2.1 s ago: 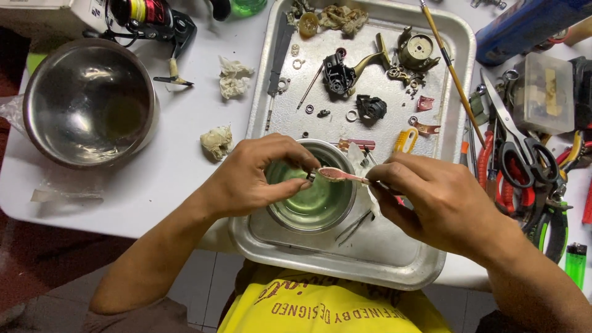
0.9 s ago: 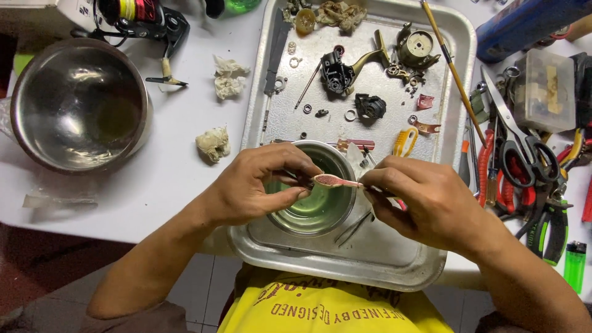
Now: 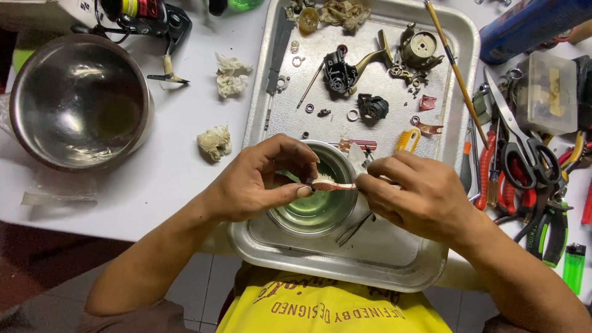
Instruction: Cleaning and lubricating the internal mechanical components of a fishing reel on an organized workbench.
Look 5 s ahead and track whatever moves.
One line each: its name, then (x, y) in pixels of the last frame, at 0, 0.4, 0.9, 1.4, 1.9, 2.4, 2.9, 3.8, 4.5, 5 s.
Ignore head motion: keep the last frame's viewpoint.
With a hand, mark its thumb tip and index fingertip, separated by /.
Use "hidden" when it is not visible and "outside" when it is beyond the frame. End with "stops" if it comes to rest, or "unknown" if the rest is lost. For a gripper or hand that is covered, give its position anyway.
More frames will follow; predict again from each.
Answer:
left hand: (304, 190)/(312, 158) (305, 187)/(311, 172) (308, 184)/(314, 170) (309, 185)/(312, 171) (310, 186)/(315, 173) (312, 188)/(318, 173) (312, 192)/(321, 173) (318, 191)/(318, 175) (323, 197)/(324, 168) (321, 199)/(321, 179)
right hand: (369, 181)/(360, 181) (363, 189)/(352, 186) (364, 180)/(356, 178) (361, 193)/(351, 188) (367, 181)/(357, 181) (369, 184)/(358, 181) (360, 189)/(349, 187) stops

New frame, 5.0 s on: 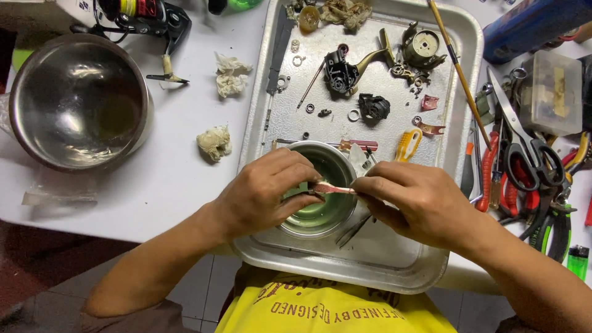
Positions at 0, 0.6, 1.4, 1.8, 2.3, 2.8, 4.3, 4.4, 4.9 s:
pink and white toothbrush: (352, 191) (350, 190) (361, 185) (366, 182) (376, 177) (404, 163) (460, 182) (461, 185) (472, 162)
left hand: (321, 199)/(321, 180) (319, 195)/(315, 183) (311, 191)/(306, 181) (311, 191)/(307, 175) (305, 179)/(303, 170) (313, 196)/(304, 195) (322, 208)/(321, 189) stops
right hand: (365, 191)/(351, 185) (364, 190)/(351, 188) (374, 183)/(365, 183) (376, 186)/(372, 177) (386, 182)/(381, 173) (407, 168)/(409, 159) (459, 193)/(470, 187) (460, 192)/(467, 185) (472, 171)/(482, 165)

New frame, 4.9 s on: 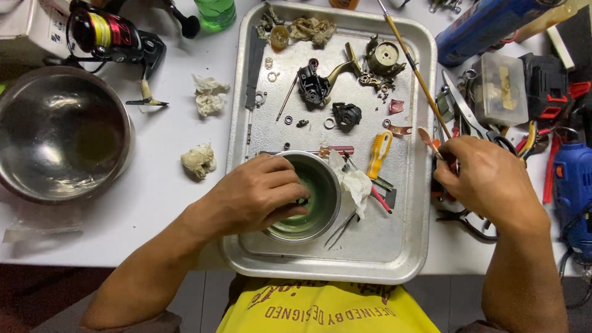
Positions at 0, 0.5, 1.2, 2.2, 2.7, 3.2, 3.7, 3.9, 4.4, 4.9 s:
pink and white toothbrush: (440, 157) (450, 170) (461, 193) stops
small metal ring bearing: (302, 201) (308, 194) (328, 219) hidden hidden hidden hidden hidden hidden hidden
white tissue: (354, 184) (354, 184) (361, 179) (353, 181) (343, 190) (347, 210) (351, 195) stops
left hand: (308, 211)/(307, 195) (305, 198)/(314, 186) (329, 223)/(332, 210) (340, 208)/(360, 164) (338, 188)/(338, 185) (343, 209)/(342, 202) (335, 196)/(339, 190) (338, 193)/(342, 181) (347, 209)/(358, 181) (343, 195)/(343, 177)
right hand: (441, 165)/(450, 158) (437, 162)/(452, 146) (395, 186)/(383, 179) (366, 170)/(368, 146) (346, 195)/(348, 179) (357, 203)/(349, 207) (353, 197)/(349, 184) (369, 190)/(359, 184) (356, 194)/(363, 183) (360, 194)/(364, 184)

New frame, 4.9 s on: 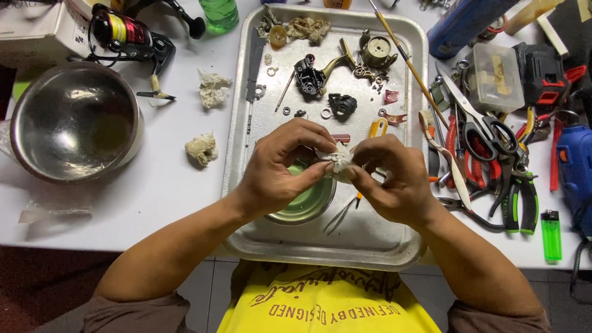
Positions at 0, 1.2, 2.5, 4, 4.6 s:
left hand: (332, 165)/(331, 147) (320, 157)/(328, 132) (323, 149)/(320, 124) (330, 168)/(327, 123) (325, 172)/(311, 138)
right hand: (350, 166)/(353, 155) (348, 152)/(358, 134) (349, 165)/(361, 136) (341, 167)/(340, 160) (338, 172)/(333, 162)

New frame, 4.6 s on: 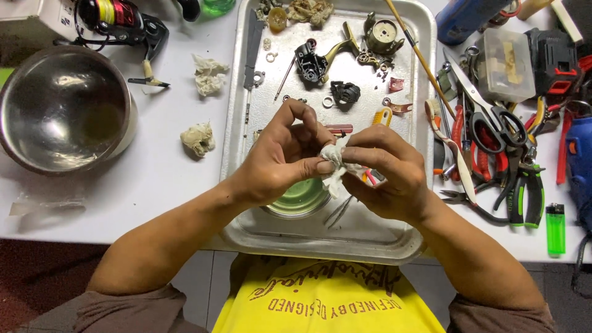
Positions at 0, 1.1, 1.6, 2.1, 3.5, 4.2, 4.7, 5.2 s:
white tissue: (336, 164) (335, 139) (344, 146) (334, 166) (368, 175) (350, 150) (329, 142) (322, 138)
left hand: (328, 165)/(313, 128) (312, 132)/(312, 116) (281, 160)/(318, 114) (258, 171)/(318, 124) (346, 188)/(355, 177) (334, 148)/(348, 142) (307, 131)/(310, 127) (319, 148)/(320, 120)
right hand: (341, 165)/(336, 154) (352, 151)/(363, 132) (351, 148)/(352, 127) (327, 184)/(320, 177) (328, 177)/(317, 142) (331, 183)/(330, 181) (341, 176)/(333, 163) (355, 153)/(352, 141)

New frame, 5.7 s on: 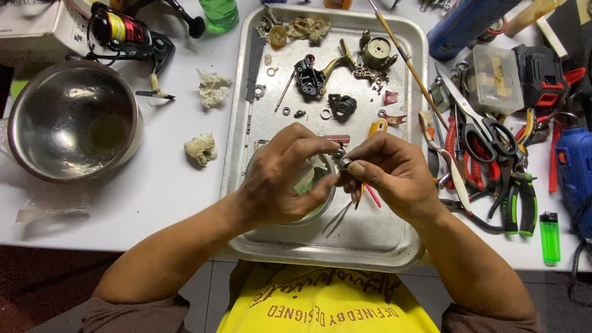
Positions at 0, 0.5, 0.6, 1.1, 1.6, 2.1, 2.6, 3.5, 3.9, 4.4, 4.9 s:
small metal ring bearing: (344, 165) (339, 171) (338, 169) (341, 180) (341, 178) (342, 175) (343, 171) (342, 168) (341, 167) (343, 160) (318, 137)
white tissue: (310, 166) (316, 171) (315, 170) (315, 178) (316, 175) hidden hidden hidden hidden (304, 189) (293, 166)
left hand: (330, 176)/(335, 149) (339, 176)/(340, 158) (335, 175)/(338, 159) (340, 189)/(342, 168) (341, 186)/(344, 164) (339, 177)/(342, 168) (336, 172)/(339, 173) (330, 163)/(337, 177) (330, 163)/(340, 171) (334, 166)/(346, 159) (309, 143)/(324, 132)
right hand: (354, 167)/(350, 157) (356, 170)/(347, 166) (350, 175)/(349, 159) (349, 182)/(356, 160) (345, 181)/(351, 161) (344, 177)/(343, 167) (348, 176)/(344, 167) (345, 172)/(340, 154) (344, 172)/(340, 153) (348, 166)/(349, 141) (393, 183)/(394, 161)

